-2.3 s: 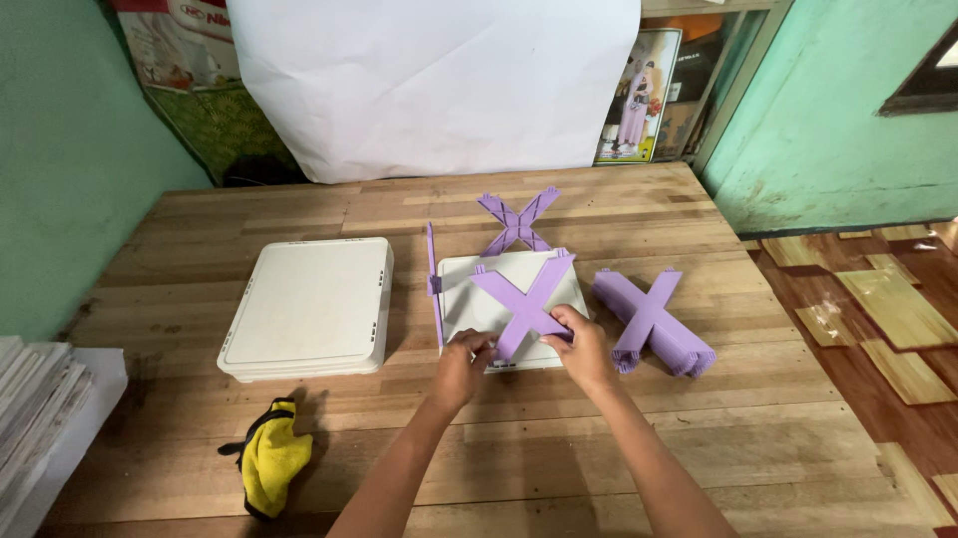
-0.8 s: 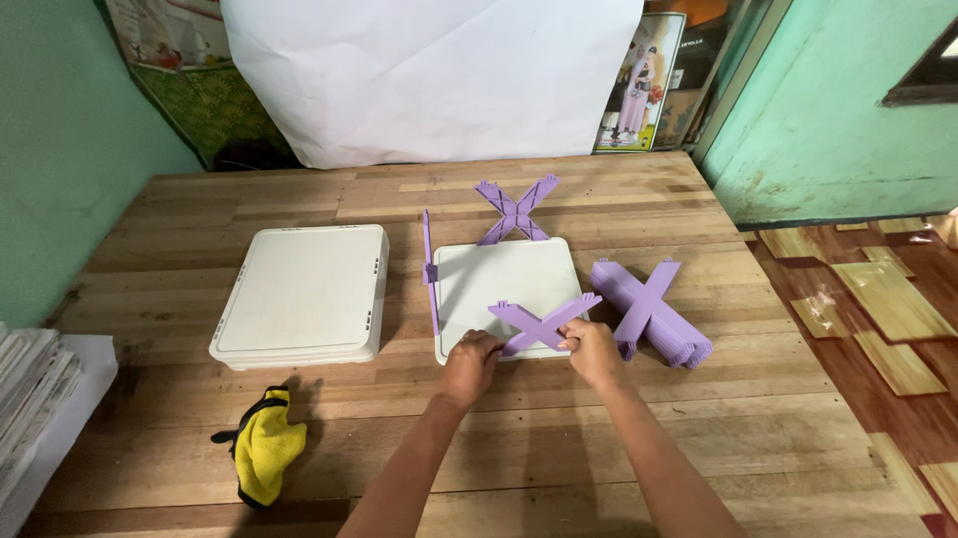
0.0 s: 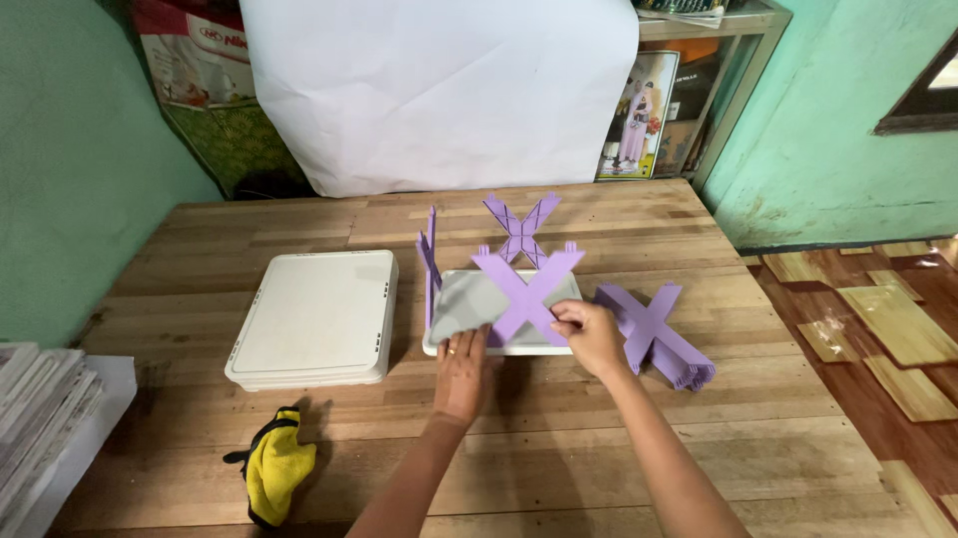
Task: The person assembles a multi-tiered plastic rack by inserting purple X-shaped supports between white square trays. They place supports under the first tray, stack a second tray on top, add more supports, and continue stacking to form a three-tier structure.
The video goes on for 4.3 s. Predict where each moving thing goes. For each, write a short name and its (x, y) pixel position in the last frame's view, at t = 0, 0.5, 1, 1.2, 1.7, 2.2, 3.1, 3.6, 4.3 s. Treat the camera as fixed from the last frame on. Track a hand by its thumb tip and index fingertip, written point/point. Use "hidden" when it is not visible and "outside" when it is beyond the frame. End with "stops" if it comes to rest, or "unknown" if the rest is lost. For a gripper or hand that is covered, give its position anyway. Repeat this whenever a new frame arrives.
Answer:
white square tray: (501, 311) (493, 297) (502, 289) (502, 288) (498, 284) (501, 284) (505, 311) (505, 320) (486, 320)
purple X-shaped support: (527, 300) (513, 244) (521, 220) (522, 220) (521, 219) (522, 219) (552, 270) (568, 288) (558, 279)
purple X-shaped support: (430, 265) (420, 239) (423, 236) (423, 232) (423, 234) (422, 233) (426, 293) (453, 329) (483, 354)
purple X-shaped support: (521, 230) (513, 241) (505, 254) (504, 253) (507, 251) (507, 251) (477, 242) (448, 248) (422, 271)
left hand: (495, 359)/(485, 323) (470, 305)/(460, 275) (502, 288)/(474, 253) (512, 287)/(475, 250) (507, 280)/(476, 253) (501, 282)/(477, 256) (537, 351)/(524, 326) (453, 352)/(438, 323) (469, 375)/(462, 348)
right hand: (553, 326)/(550, 313) (543, 313)/(555, 280) (577, 283)/(575, 253) (545, 284)/(572, 245) (540, 279)/(570, 252) (541, 279)/(571, 253) (528, 307)/(551, 310) (552, 323)/(561, 321) (538, 346)/(544, 321)

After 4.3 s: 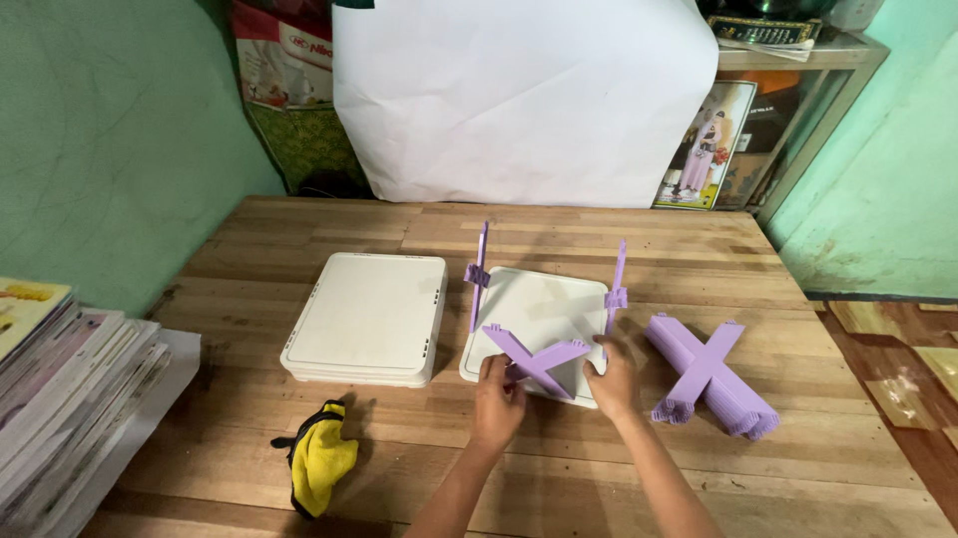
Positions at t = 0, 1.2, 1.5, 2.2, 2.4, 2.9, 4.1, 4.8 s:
white square tray: (539, 332) (539, 339) (545, 336) (540, 353) (544, 351) (540, 361) (547, 423) (547, 423)
white square tray: (368, 311) (368, 311) (367, 308) (363, 304) (365, 301) (378, 259) (557, 289) (553, 298)
purple X-shaped support: (615, 297) (597, 270) (596, 267) (526, 267) (525, 266) (507, 275) hidden hidden
purple X-shaped support: (531, 365) (589, 364) (587, 359) (622, 329) (622, 323) (618, 321) hidden hidden
purple X-shaped support: (477, 276) (475, 314) (475, 312) (518, 388) (524, 387) (534, 406) (542, 406) (542, 406)
left hand: (518, 385)/(514, 357) (400, 363)/(378, 378) (402, 360)/(383, 377) (387, 348)/(370, 360) (382, 350)/(365, 359) (381, 328)/(367, 331) (469, 343)/(471, 332) (466, 346)/(467, 337)
right hand: (587, 363)/(595, 338) (607, 372)/(618, 350) (549, 377)/(591, 375) (612, 363)/(622, 343) (616, 359)/(622, 341) (617, 355)/(622, 331) (691, 331)/(618, 329) (635, 339)/(617, 334)

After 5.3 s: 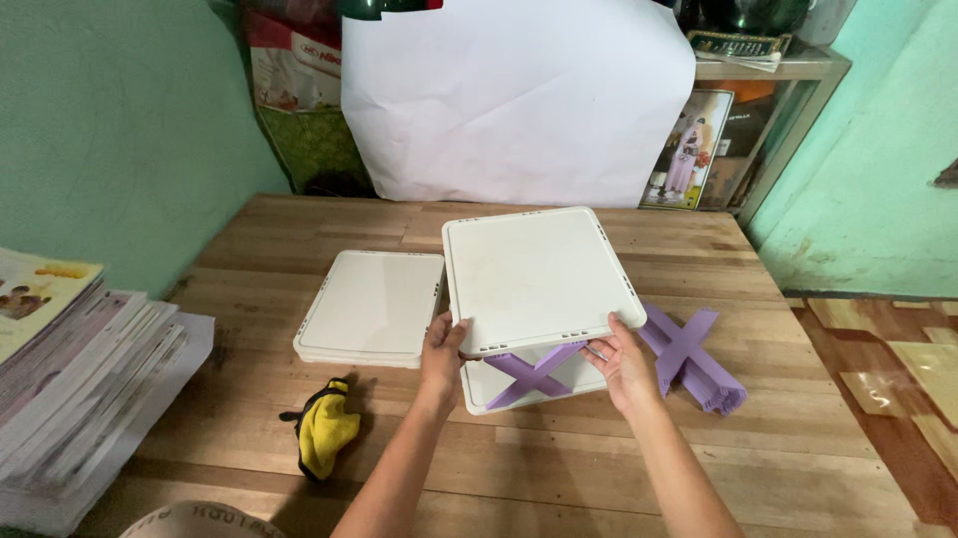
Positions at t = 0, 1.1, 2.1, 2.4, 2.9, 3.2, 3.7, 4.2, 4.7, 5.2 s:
white square tray: (536, 381) (536, 381) (536, 381) (536, 381) (528, 373) (525, 366) (527, 351) stops
white square tray: (539, 278) (541, 281) (543, 282) (539, 280) (541, 277) (537, 275) (537, 259) stops
purple X-shaped support: (530, 377) (530, 377) (530, 377) (530, 377) (534, 369) (532, 365) (528, 344) (527, 343) (525, 345) (514, 345)
left hand: (464, 319)/(463, 311) (466, 323)/(468, 319) (468, 327)/(470, 320) (465, 328)/(461, 323) (501, 343)/(526, 352) (492, 328)/(515, 340) (485, 294)/(497, 305) (475, 290)/(495, 305) (468, 297)/(496, 313) (461, 296)/(485, 309)
right hand: (614, 315)/(599, 316) (611, 316)/(600, 317) (573, 325)/(570, 325) (572, 325)/(565, 323) (578, 323)/(558, 322) (575, 315)/(554, 318) (567, 290)/(552, 304) (571, 288)/(555, 302) (573, 289)/(548, 303) (609, 325)/(561, 311)

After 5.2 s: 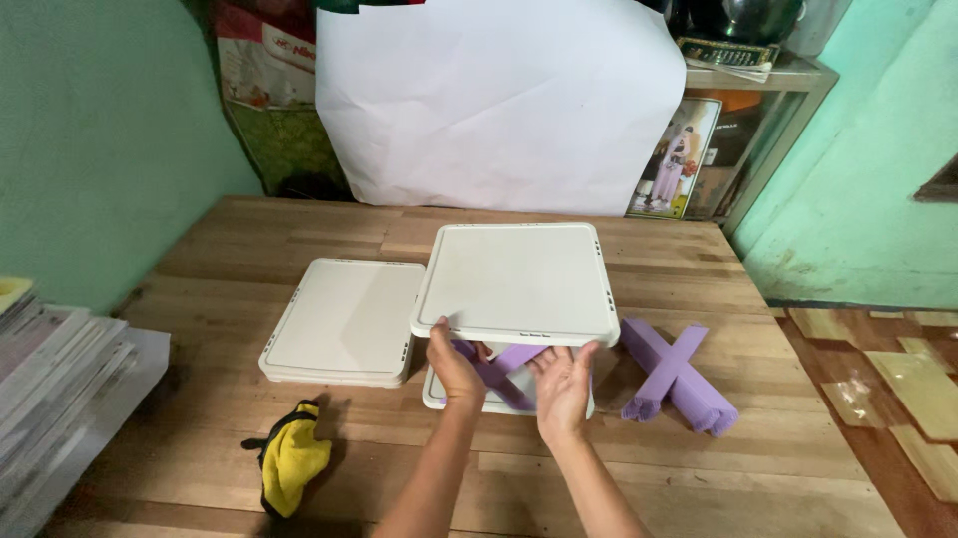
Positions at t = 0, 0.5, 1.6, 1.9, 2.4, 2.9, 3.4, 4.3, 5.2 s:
purple X-shaped support: hidden hidden hidden (529, 368) (512, 380) stops
purple X-shaped support: (495, 372) (460, 377) (448, 322) hidden hidden hidden hidden hidden hidden
left hand: (438, 319)/(465, 332) (414, 322)/(437, 332) (468, 348)/(462, 345) (476, 352)/(464, 340) (451, 342)/(463, 345) (451, 344)/(464, 354) (447, 344)/(461, 359) (466, 340)/(478, 342) (467, 342)/(479, 342)
right hand: (597, 351)/(546, 334) (599, 343)/(603, 326) (531, 357)/(552, 347) (503, 364)/(527, 363) (560, 353)/(556, 339) (555, 352)/(550, 340) (553, 352)/(551, 337) (575, 332)/(537, 331) (560, 338)/(537, 339)

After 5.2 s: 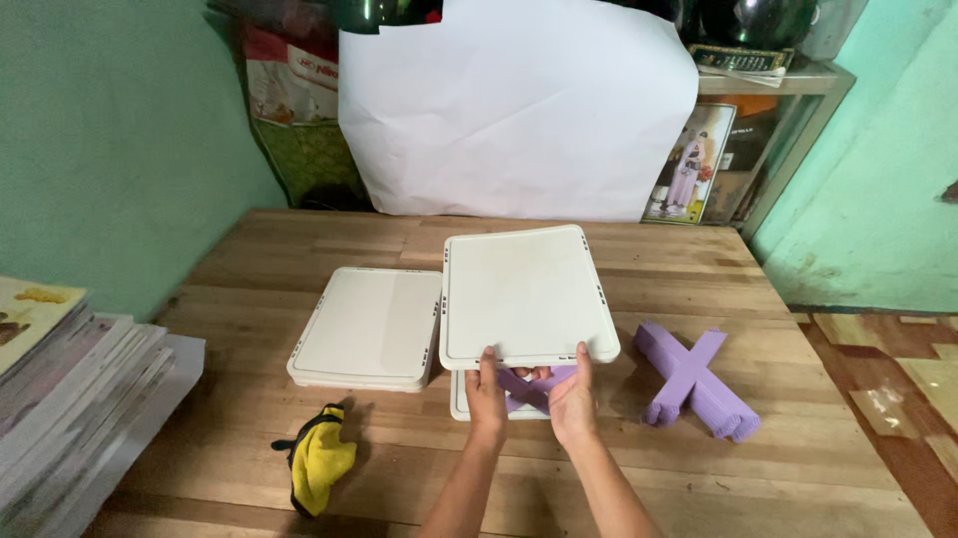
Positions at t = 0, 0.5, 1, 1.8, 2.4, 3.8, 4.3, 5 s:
purple X-shaped support: (528, 389) (529, 390) (527, 388) (528, 389) (509, 380) (455, 360) (446, 363) (446, 363)
left hand: (487, 346)/(499, 347) (490, 350)/(503, 359) (488, 350)/(500, 353) (512, 351)/(491, 342) (489, 335)/(494, 334) (499, 334)/(495, 332) (483, 339)/(483, 333) (487, 340)/(502, 338)
right hand: (580, 343)/(557, 344) (566, 349)/(547, 358) (565, 348)/(548, 356) (577, 346)/(547, 351) (637, 350)/(623, 344) (542, 363)/(562, 363) (563, 361)/(562, 353) (599, 338)/(566, 348)

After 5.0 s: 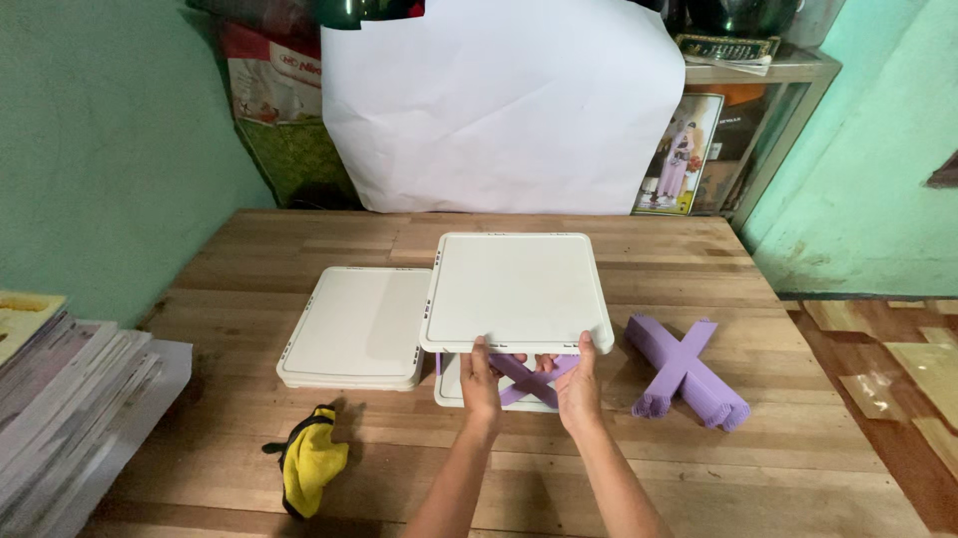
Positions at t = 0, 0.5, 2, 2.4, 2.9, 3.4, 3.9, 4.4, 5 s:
left hand: (478, 340)/(493, 338) (479, 339)/(489, 336) (509, 344)/(508, 345) (472, 341)/(503, 343) (474, 347)/(499, 342) (473, 341)/(505, 346) (472, 335)/(510, 340) (483, 335)/(524, 346) (484, 337)/(528, 357)
right hand: (589, 334)/(557, 345) (586, 336)/(557, 341) (564, 341)/(549, 352) (569, 340)/(549, 353) (587, 345)/(553, 352) (581, 339)/(549, 344) (632, 356)/(620, 363) (690, 393)/(711, 383) (696, 389)/(713, 379)

